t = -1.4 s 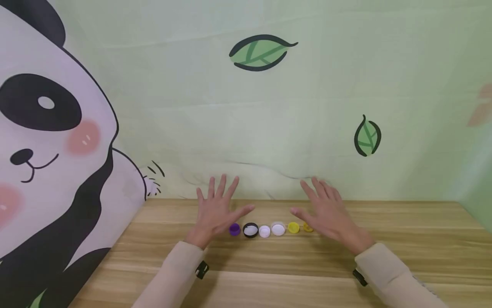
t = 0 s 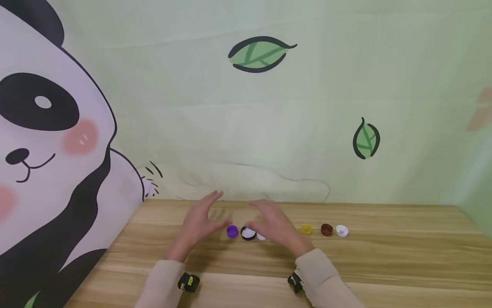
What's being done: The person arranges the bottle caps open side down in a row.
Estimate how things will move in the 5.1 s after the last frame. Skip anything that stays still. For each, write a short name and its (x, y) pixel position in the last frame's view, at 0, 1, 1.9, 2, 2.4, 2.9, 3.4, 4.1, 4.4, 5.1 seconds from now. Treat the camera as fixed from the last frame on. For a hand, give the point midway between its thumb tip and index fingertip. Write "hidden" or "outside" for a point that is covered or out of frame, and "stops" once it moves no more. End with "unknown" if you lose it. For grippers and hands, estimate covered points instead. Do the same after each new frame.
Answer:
purple bottle cap: (232, 231) (232, 231) (232, 231) (232, 230) (232, 229) (237, 230) (239, 230) (238, 245) (238, 252) (238, 260)
left hand: (226, 201) (227, 219) (227, 224) (227, 225) (229, 223) (234, 225) (236, 225) (235, 240) (235, 246) (234, 255)
right hand: (245, 208) (233, 220) (231, 224) (230, 224) (230, 223) (236, 227) (238, 223) (237, 238) (238, 246) (238, 254)

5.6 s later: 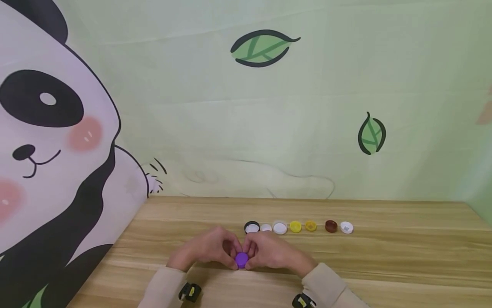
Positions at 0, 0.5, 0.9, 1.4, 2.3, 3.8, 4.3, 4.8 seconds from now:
left hand: (237, 253) (235, 232) (241, 216) (245, 216) (245, 220) (253, 214) (253, 218) (254, 226)
right hand: (243, 253) (245, 234) (246, 219) (249, 220) (249, 220) (255, 213) (255, 214) (257, 226)

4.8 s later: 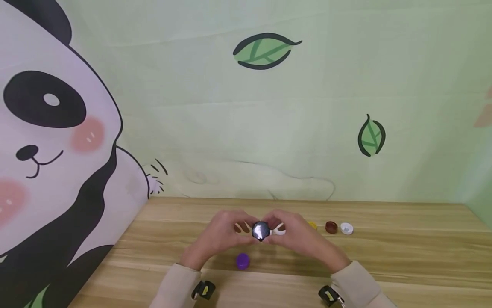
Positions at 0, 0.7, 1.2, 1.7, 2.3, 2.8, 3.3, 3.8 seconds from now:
black bottle cap with white liner: (261, 231) (262, 243) (261, 251) (262, 257) (262, 259) stops
left hand: (255, 227) (255, 239) (255, 246) (255, 251) (255, 252) (255, 253) (254, 248) (256, 224)
right hand: (258, 226) (260, 238) (260, 245) (260, 250) (260, 252) (261, 253) (261, 249) (264, 222)

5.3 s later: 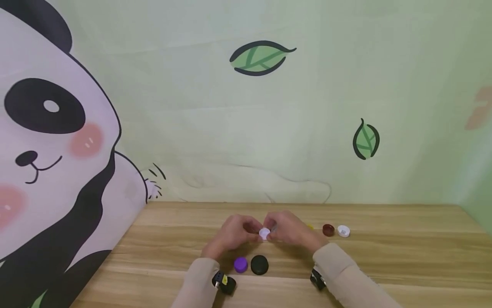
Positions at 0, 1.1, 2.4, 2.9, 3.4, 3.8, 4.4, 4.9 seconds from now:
small white bottle cap with pink print: (264, 233) (269, 227) (276, 231) (278, 238) (279, 249) (281, 256) (280, 260) (281, 263)
left hand: (259, 228) (262, 223) (269, 226) (271, 234) (272, 244) (273, 251) (272, 253) (272, 255)
right hand: (262, 228) (267, 224) (273, 225) (274, 233) (276, 243) (278, 250) (278, 253) (278, 255)

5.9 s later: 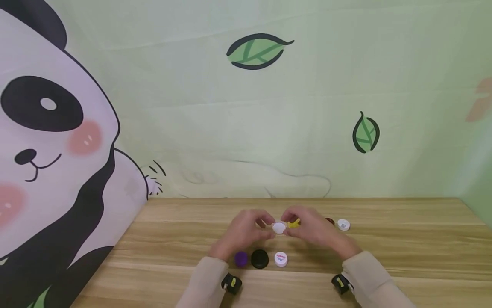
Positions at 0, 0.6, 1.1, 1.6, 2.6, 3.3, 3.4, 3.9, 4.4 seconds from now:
translucent white bottle cap: (278, 227) (278, 227) (279, 227) (278, 225) (281, 221) (282, 221) (283, 222) (292, 229) (298, 243)
left hand: (269, 224) (272, 219) (272, 222) (270, 221) (273, 214) (274, 217) (275, 218) (282, 226) (288, 237)
right hand: (277, 222) (276, 218) (275, 222) (275, 219) (279, 214) (278, 216) (278, 217) (285, 224) (291, 237)

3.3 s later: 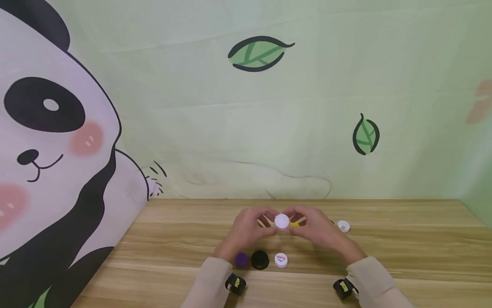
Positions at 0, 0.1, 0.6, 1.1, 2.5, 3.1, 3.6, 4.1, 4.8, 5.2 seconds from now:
translucent white bottle cap: (282, 222) (283, 223) (292, 231) (298, 244) (301, 258) stops
left hand: (275, 218) (275, 219) (282, 227) (288, 238) (290, 251) (287, 245) (282, 221) (284, 216) (285, 219) (283, 220)
right hand: (278, 217) (278, 218) (285, 225) (291, 238) (294, 253) (294, 249) (290, 219) (287, 214) (289, 220) (288, 219)

